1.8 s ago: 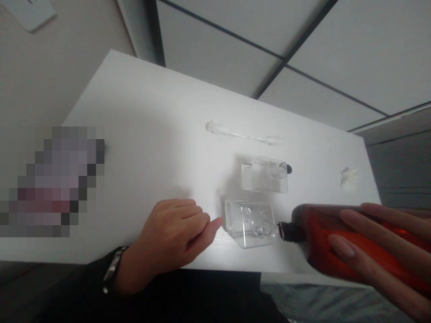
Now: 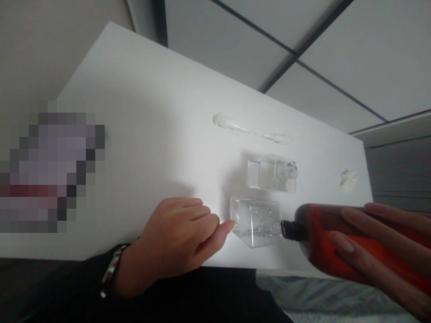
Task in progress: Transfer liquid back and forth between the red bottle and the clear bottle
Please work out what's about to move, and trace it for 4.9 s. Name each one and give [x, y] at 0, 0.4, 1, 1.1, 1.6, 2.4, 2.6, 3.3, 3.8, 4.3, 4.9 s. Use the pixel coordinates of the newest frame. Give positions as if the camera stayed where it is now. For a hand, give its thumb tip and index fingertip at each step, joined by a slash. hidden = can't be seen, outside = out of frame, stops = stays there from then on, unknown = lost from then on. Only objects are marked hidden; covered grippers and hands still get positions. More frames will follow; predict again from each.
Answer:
red bottle: hidden hidden [339, 244] [338, 247] [358, 247] [350, 234] [347, 232] [319, 226] [330, 222] [330, 222] [325, 214]
black bottle cap: [295, 168] [295, 168] [295, 168] [295, 168] [295, 168] [295, 168] [295, 168] [295, 168] [295, 168] [409, 197] [378, 227]
clear square bottle: [255, 222] [255, 222] [255, 222] [255, 222] [260, 221] [239, 167] [239, 167] [252, 165] [249, 163] [241, 163] [241, 163]
left hand: [230, 217]/[199, 247] [231, 217]/[199, 246] [227, 213]/[195, 244] [223, 209]/[194, 241] [252, 241]/[264, 202] [245, 169]/[247, 146] [247, 167]/[249, 144] [253, 184]/[281, 139] [248, 180]/[276, 138] [281, 191]/[298, 120] [273, 136]/[265, 109]

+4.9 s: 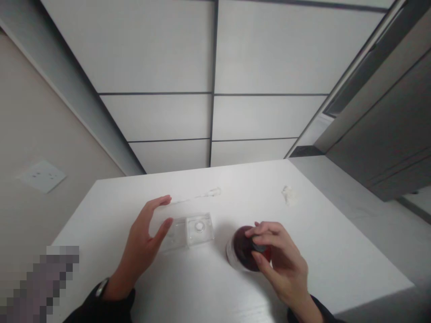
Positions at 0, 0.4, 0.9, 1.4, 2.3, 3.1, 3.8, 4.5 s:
red bottle: [245, 249] [234, 212] [233, 211] [233, 211] [233, 212] [236, 213] [239, 215] [235, 214]
black bottle cap: [259, 245] [243, 200] [241, 201] [242, 200] [242, 204] [245, 204] [254, 205] [244, 207]
left hand: [168, 216]/[167, 201] [170, 215]/[169, 201] [171, 216]/[172, 202] [169, 216]/[171, 203] [169, 217]/[174, 205] stops
right hand: [253, 248]/[253, 241] [241, 205]/[235, 192] [242, 204]/[233, 197] [238, 205]/[236, 194] [245, 205]/[234, 197] [246, 208]/[236, 200] [256, 208]/[249, 197] [245, 210]/[239, 206]

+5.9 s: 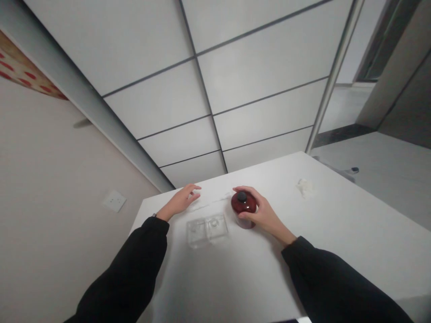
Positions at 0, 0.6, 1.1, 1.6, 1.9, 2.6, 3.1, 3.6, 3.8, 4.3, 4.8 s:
clear pump head with tube: [196, 203] [176, 205] [173, 225] [186, 226] [189, 226] [194, 228] stops
clear pump head with tube: [228, 196] [229, 195] [229, 187] [218, 210] [218, 213] [211, 227] [213, 222] stops
crumpled white tissue: [305, 187] [305, 187] [305, 187] [305, 187] [305, 187] [305, 187] [301, 189] [303, 190] [291, 208] [233, 240] hidden
left hand: [203, 195]/[204, 189] [179, 207]/[180, 203] [165, 228]/[172, 222] [178, 225]/[183, 230] [190, 226]/[200, 224] [178, 214]/[177, 209] [177, 222]/[182, 213] [178, 220]/[184, 215] [179, 223]/[186, 216] [178, 229]/[186, 218] [174, 228]/[181, 216]
right hand: [239, 211]/[236, 191] [225, 197]/[225, 192] [222, 190]/[224, 187] [211, 209]/[212, 218] [218, 212]/[212, 218] [223, 219]/[206, 232] [299, 200]/[298, 189] [303, 203]/[299, 189] [295, 231]/[288, 208] [237, 274]/[230, 242] outside/[180, 310]

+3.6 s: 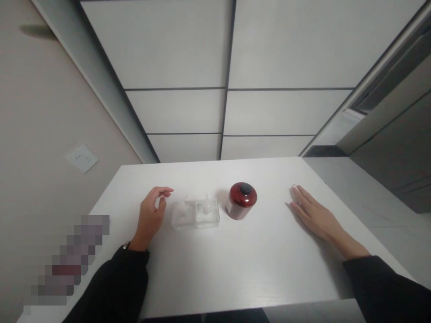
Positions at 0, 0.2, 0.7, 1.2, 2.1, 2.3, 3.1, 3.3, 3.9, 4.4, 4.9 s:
crumpled white tissue: [295, 191] [282, 205] [224, 227] hidden hidden [188, 253] [209, 239] [203, 235] [228, 232] [325, 230] [202, 244]
left hand: [164, 197]/[171, 192] [164, 200]/[173, 194] [162, 207]/[174, 196] [157, 204]/[167, 193] [160, 188]/[158, 184] [159, 188]/[156, 182] [164, 190]/[162, 184] [165, 190]/[163, 184] [165, 190]/[163, 186] [167, 190]/[166, 191] [168, 191]/[167, 188]
right hand: [292, 203]/[290, 189] [280, 227]/[278, 205] [220, 259]/[220, 229] outside/[152, 289] outside/[147, 282] [176, 309]/[182, 263] [179, 284]/[203, 242] [172, 286]/[194, 240] [219, 268]/[225, 238] [298, 236]/[318, 225] [164, 297]/[193, 249]

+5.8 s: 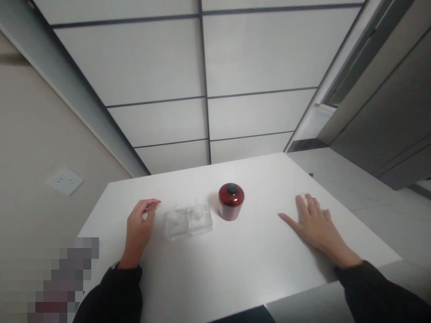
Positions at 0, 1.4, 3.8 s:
crumpled white tissue: [304, 199] hidden [296, 181]
left hand: [155, 206]/[159, 204] [163, 203]/[159, 198] [158, 195]/[159, 203]
right hand: [282, 214]/[298, 197] [286, 185]/[293, 178] [236, 169]/[233, 172]

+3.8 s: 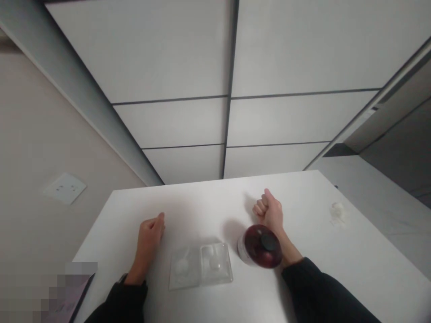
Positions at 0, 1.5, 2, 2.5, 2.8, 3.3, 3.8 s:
right hand: [260, 188]/[254, 190] [262, 189]/[258, 185] [261, 190]/[258, 186] [265, 190]/[259, 186] [266, 198]/[254, 197] [297, 218]/[247, 214] [282, 217]/[244, 226]

